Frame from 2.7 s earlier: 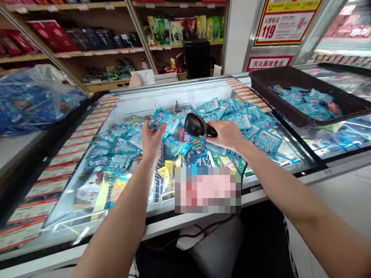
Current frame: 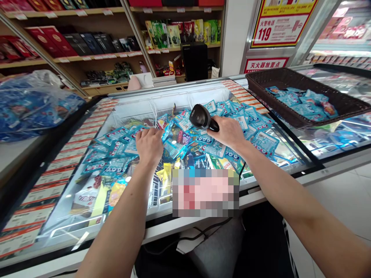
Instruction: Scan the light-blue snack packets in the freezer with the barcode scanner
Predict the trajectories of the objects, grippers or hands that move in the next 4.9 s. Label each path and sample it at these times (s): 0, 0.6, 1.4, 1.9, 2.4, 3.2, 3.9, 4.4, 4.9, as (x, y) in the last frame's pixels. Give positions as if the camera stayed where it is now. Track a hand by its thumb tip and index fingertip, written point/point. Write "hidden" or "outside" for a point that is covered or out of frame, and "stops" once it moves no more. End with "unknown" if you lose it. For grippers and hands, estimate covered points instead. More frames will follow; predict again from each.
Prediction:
black barcode scanner: (202, 118) (203, 118) (202, 118) (196, 125) (195, 128) (194, 129) (194, 128) (197, 125) (200, 122)
light-blue snack packet: hidden hidden hidden (167, 125) (169, 123) (171, 123) (172, 123) (158, 133) (148, 133)
left hand: (161, 136)/(167, 132) (182, 137)/(186, 128) unknown
right hand: (209, 129)/(212, 124) (208, 129)/(212, 124) (208, 130)/(212, 124) (205, 136)/(207, 129) (204, 138)/(205, 131) (204, 138)/(204, 131) (204, 138)/(205, 132) (205, 136)/(207, 130) (208, 133)/(210, 126)

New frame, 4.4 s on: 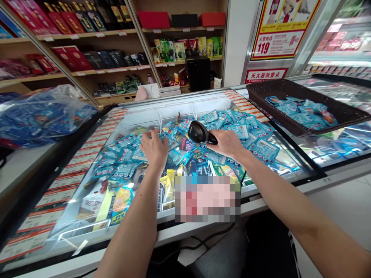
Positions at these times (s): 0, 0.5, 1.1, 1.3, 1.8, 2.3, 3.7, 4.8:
black barcode scanner: (201, 133) (203, 130) (211, 127) (214, 124) (213, 126) (212, 127) (207, 134) (205, 137)
light-blue snack packet: (164, 141) (155, 141) (154, 138) (158, 137) (159, 138) (159, 138) hidden hidden
left hand: (167, 138)/(162, 131) (172, 143)/(180, 139) (164, 142)/(170, 138) (176, 140)/(179, 134) (193, 145)/(196, 136) (190, 140)/(183, 137) unknown
right hand: (208, 143)/(210, 137) (210, 141)/(212, 134) (218, 137)/(221, 131) (219, 135)/(223, 130) (219, 135)/(222, 130) (218, 137)/(221, 131) (216, 143)/(216, 135) (215, 146)/(213, 138)

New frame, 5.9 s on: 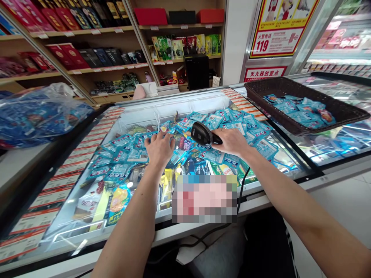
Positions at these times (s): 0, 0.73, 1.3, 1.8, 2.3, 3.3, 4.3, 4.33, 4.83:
black barcode scanner: (204, 134) (208, 129) (213, 122) (216, 118) (215, 118) (211, 123) (203, 135) stops
light-blue snack packet: (157, 137) (147, 141) stops
light-blue snack packet: hidden hidden hidden hidden (190, 133) (178, 130) stops
left hand: (173, 139)/(172, 137) (157, 142)/(163, 136) (186, 142)/(186, 135) (189, 136)/(189, 134) (204, 134)/(194, 132) (178, 129)/(172, 130) stops
right hand: (213, 143)/(212, 135) (216, 139)/(217, 132) (219, 133)/(222, 127) (221, 129)/(225, 124) (220, 128)/(224, 124) (218, 133)/(220, 128) (213, 144)/(212, 136) stops

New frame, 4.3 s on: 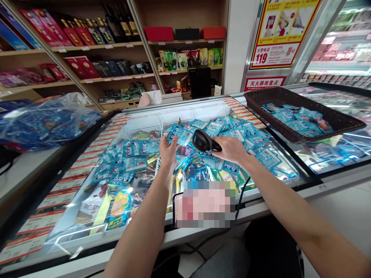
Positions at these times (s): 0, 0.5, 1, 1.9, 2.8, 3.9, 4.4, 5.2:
black barcode scanner: (204, 141) (204, 142) (204, 141) (208, 136) (209, 136) (211, 132) (212, 133) (209, 135)
light-blue snack packet: (180, 135) (182, 135) (182, 134) (172, 137) (162, 144) (158, 145) stops
light-blue snack packet: hidden hidden hidden hidden hidden (197, 148) (196, 145) (189, 133)
left hand: (178, 137)/(174, 136) (180, 137)/(174, 138) (181, 137)/(175, 139) (170, 136)/(161, 132) (184, 143)/(180, 137) (209, 152)/(199, 147) (198, 149)/(191, 142) (188, 141)/(185, 135)
right hand: (213, 150)/(212, 142) (213, 150)/(213, 143) (213, 150)/(213, 142) (215, 145)/(216, 139) (216, 145)/(218, 139) (218, 142)/(220, 136) (218, 143)/(220, 137) (217, 145)/(218, 139)

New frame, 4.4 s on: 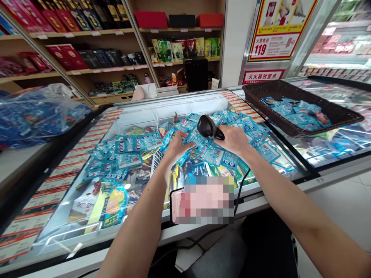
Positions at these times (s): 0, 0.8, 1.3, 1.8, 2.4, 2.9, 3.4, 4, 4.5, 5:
black barcode scanner: (209, 127) (206, 130) (204, 133) (204, 134) (204, 133) (207, 130) stops
light-blue snack packet: (192, 140) (185, 128) (185, 129) (185, 130) (185, 130) (172, 131) (167, 134) (167, 137) (167, 137) hidden
light-blue snack packet: (212, 154) (212, 154) (212, 154) (212, 154) (212, 154) (212, 154) (212, 154) (212, 154) (208, 150) (186, 134)
left hand: (195, 144)/(187, 137) (184, 136)/(180, 129) (183, 136)/(181, 129) (183, 136)/(181, 129) (184, 137)/(182, 128) (169, 137)/(164, 127) (176, 138)/(174, 133) (208, 156)/(203, 147) (204, 151)/(198, 142) (183, 136)/(178, 131)

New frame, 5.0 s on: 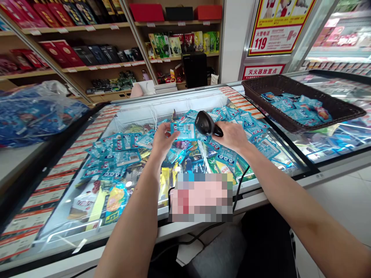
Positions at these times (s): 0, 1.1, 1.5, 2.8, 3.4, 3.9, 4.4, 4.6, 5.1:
black barcode scanner: (206, 124) (202, 133) (203, 130) (209, 121) (209, 122) (208, 123) (208, 123) (206, 125) (201, 131)
light-blue snack packet: (183, 131) (181, 129) (168, 131) (156, 138) (150, 138) (150, 138) hidden hidden hidden
light-blue snack packet: hidden hidden hidden hidden (191, 137) (189, 138) (175, 124) (174, 124) (178, 127)
left hand: (180, 133)/(176, 128) (178, 130)/(174, 125) (162, 132)/(158, 126) (172, 135)/(175, 130) (194, 139)/(191, 139) (194, 144)/(185, 134) (174, 130)/(173, 125) (171, 128)/(170, 121) (174, 127)/(174, 121)
right hand: (214, 134)/(216, 128) (211, 141)/(211, 134) (211, 140)/(212, 132) (214, 132)/(218, 126) (215, 132)/(218, 126) (214, 133)/(218, 128) (215, 133)/(218, 127) (214, 135)/(216, 128) (211, 140)/(209, 130)

